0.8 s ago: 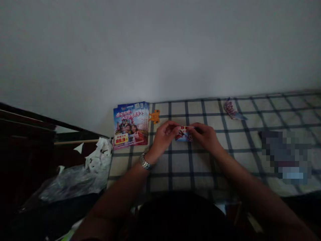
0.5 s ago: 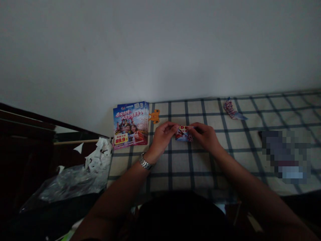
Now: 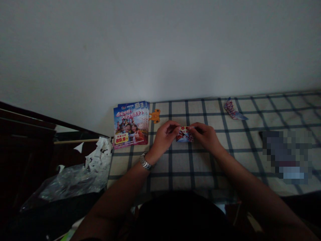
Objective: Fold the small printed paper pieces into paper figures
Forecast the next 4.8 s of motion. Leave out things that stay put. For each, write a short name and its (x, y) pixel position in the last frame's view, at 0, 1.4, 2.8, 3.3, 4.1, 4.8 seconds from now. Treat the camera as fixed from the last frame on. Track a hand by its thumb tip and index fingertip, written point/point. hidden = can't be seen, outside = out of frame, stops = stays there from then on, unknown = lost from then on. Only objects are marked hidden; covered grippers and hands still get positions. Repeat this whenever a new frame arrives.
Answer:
left hand: (182, 128)/(180, 128) (185, 134)/(180, 134) (180, 128)/(180, 127) stops
right hand: (188, 129)/(187, 131) (189, 129)/(189, 132) (190, 127)/(189, 128) (192, 126)/(188, 127) (192, 126)/(193, 125) (194, 125)/(194, 126)

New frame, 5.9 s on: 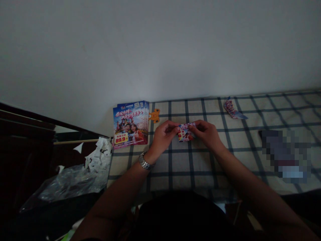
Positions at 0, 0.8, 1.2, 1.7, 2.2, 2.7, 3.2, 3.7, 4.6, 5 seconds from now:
folded colorful printed paper: (186, 132) (187, 131) (186, 130) (187, 130) (188, 132) (187, 135) (184, 129) (187, 127) stops
right hand: (189, 127)/(190, 128) (187, 129)/(191, 133) (186, 132)/(185, 129) (186, 132)/(186, 132) (186, 135)/(189, 136) (192, 126)/(191, 129) (188, 128)/(188, 128) (185, 132)/(189, 133) (186, 131)/(187, 131) (187, 132)/(189, 132)

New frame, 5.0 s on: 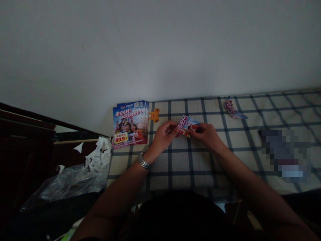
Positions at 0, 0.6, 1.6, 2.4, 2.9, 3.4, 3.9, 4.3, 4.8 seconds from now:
folded colorful printed paper: (187, 125) (183, 124) (178, 125) (178, 124) (178, 125) (181, 127) stops
right hand: (187, 131)/(189, 132) (186, 132)/(187, 133) (187, 131)/(188, 133) (188, 129)/(189, 132) (187, 131)/(188, 130) (188, 128)/(188, 124) (190, 128)/(189, 125) (192, 129)/(190, 125) (189, 133)/(185, 130)

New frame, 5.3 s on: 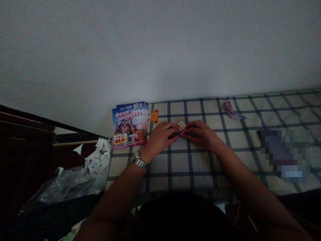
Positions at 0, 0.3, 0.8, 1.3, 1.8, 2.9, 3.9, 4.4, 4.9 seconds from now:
left hand: (178, 137)/(180, 132) (179, 137)/(179, 134) (179, 136)/(181, 134) (178, 134)/(179, 132) (177, 132)/(178, 128) (177, 130)/(178, 128) stops
right hand: (185, 137)/(184, 134) (186, 136)/(184, 134) (187, 136)/(184, 135) (188, 133)/(185, 132) (187, 129)/(185, 130) (185, 128)/(183, 127) (184, 132)/(182, 126) (185, 133)/(185, 127) (185, 131)/(185, 129)

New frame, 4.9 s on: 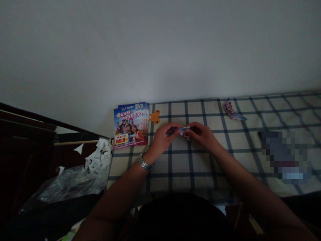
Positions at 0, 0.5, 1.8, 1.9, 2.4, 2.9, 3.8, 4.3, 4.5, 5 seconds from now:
right hand: (186, 132)/(186, 130) (188, 128)/(189, 129) (191, 127)/(191, 128) (191, 127)/(191, 128) (191, 128)/(190, 129) stops

